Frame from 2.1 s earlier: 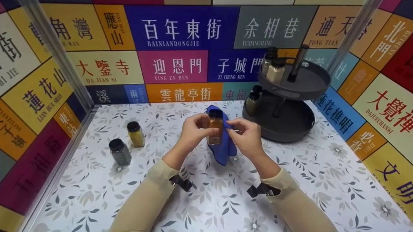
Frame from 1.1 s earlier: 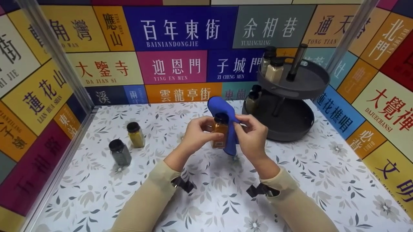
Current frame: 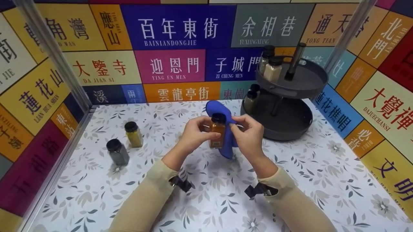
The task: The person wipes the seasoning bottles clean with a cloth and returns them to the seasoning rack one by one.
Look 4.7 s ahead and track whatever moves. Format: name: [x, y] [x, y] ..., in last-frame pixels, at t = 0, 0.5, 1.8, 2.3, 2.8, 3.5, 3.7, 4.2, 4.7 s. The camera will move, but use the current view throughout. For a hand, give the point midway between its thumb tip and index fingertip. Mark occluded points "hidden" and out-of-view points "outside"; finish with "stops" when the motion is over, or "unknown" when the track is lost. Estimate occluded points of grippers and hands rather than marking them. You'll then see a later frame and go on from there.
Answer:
orange-brown spice bottle with black cap: [217, 131] [215, 129] [215, 130] [210, 124] [214, 128] [213, 126] [211, 126] [218, 130] [208, 131]
blue cloth: [226, 129] [223, 145] [223, 128] [214, 156] [222, 146] [217, 151] [213, 158] [225, 126] [225, 129]
left hand: [223, 125] [220, 124] [220, 125] [215, 118] [219, 123] [217, 121] [216, 120] [221, 125] [212, 129]
right hand: [234, 119] [230, 123] [231, 120] [223, 133] [230, 123] [226, 129] [224, 134] [234, 119] [239, 115]

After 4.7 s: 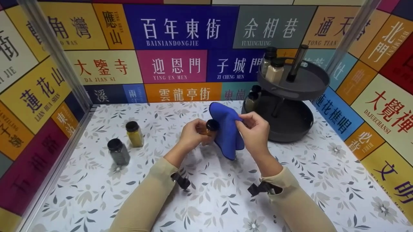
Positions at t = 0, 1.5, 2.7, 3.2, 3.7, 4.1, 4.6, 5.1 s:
orange-brown spice bottle with black cap: [210, 132] [204, 136] [214, 125] [215, 126] [215, 128] [210, 122] [218, 129] [214, 125]
blue cloth: [226, 130] [223, 135] [221, 150] [222, 149] [222, 137] [217, 157] [227, 133] [221, 150]
left hand: [213, 130] [207, 133] [218, 121] [219, 123] [219, 125] [215, 119] [223, 125] [219, 121]
right hand: [241, 116] [236, 119] [227, 128] [230, 124] [231, 123] [225, 134] [235, 121] [229, 127]

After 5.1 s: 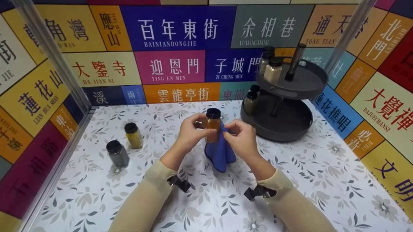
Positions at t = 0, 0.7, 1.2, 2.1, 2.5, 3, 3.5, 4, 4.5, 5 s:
orange-brown spice bottle with black cap: [213, 126] [216, 129] [214, 127] [217, 130] [214, 126] [213, 125] [214, 130] [196, 117] [210, 126] [227, 117]
blue cloth: [219, 150] [226, 137] [223, 145] [226, 133] [221, 149] [218, 153] [224, 140] [227, 150] [244, 149] [244, 149]
left hand: [218, 122] [221, 124] [219, 122] [221, 125] [218, 121] [217, 120] [216, 125] [200, 113] [212, 122] [232, 114]
right hand: [227, 127] [234, 121] [230, 124] [235, 120] [229, 126] [227, 128] [232, 121] [241, 125] [259, 119] [266, 124]

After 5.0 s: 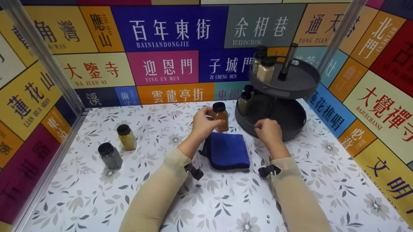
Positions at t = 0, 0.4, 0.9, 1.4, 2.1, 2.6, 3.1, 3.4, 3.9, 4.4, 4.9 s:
orange-brown spice bottle with black cap: [221, 117] [239, 109] [252, 110] [254, 109] [253, 113] stops
left hand: [225, 114] [241, 107] [254, 105] [256, 108] [256, 111] [255, 109] [224, 116] [195, 120] [152, 114] [134, 122] [135, 123]
right hand: [260, 124] [260, 125] [261, 125] [261, 125] [260, 127] [261, 125] [259, 125] [258, 121] [244, 135] stops

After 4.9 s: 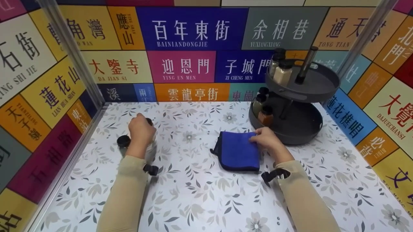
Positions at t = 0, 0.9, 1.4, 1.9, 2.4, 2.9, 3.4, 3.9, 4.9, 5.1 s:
blue cloth: [238, 151] [236, 141] [236, 132] [233, 136] [239, 141] [239, 142] [239, 144] [246, 144] [241, 144] [241, 142]
yellow spice bottle with black cap: [148, 127] [180, 125] [217, 126] [222, 129] [223, 131] [225, 133] [222, 128] [226, 135] stops
left hand: [151, 118] [187, 120] [223, 125] [229, 127] [230, 129] [233, 130] [230, 127] [235, 133] stops
right hand: [254, 136] [249, 122] [250, 117] [241, 121] [239, 127] [242, 123] [242, 127] [241, 125] [239, 127] [240, 123]

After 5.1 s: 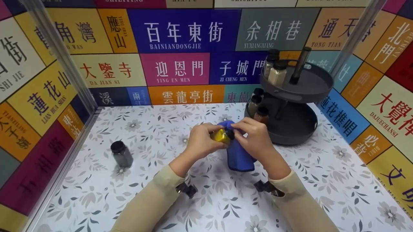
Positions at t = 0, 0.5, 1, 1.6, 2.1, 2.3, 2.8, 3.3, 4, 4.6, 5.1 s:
blue cloth: [239, 150] [240, 155] [239, 153] [238, 151] [238, 157] [237, 155] [233, 150] [232, 141] [226, 144] [219, 153] [230, 142]
yellow spice bottle with black cap: [222, 136] [218, 132] [221, 137] [221, 134] [218, 133] [219, 135] [218, 131] [218, 130] [216, 129] [211, 125] [219, 131]
left hand: [230, 133] [226, 130] [230, 134] [229, 132] [227, 132] [228, 133] [225, 129] [225, 124] [222, 122] [217, 118] [226, 125]
right hand: [236, 125] [239, 131] [235, 128] [239, 127] [238, 133] [234, 132] [237, 127] [239, 119] [230, 126] [225, 132] [234, 123]

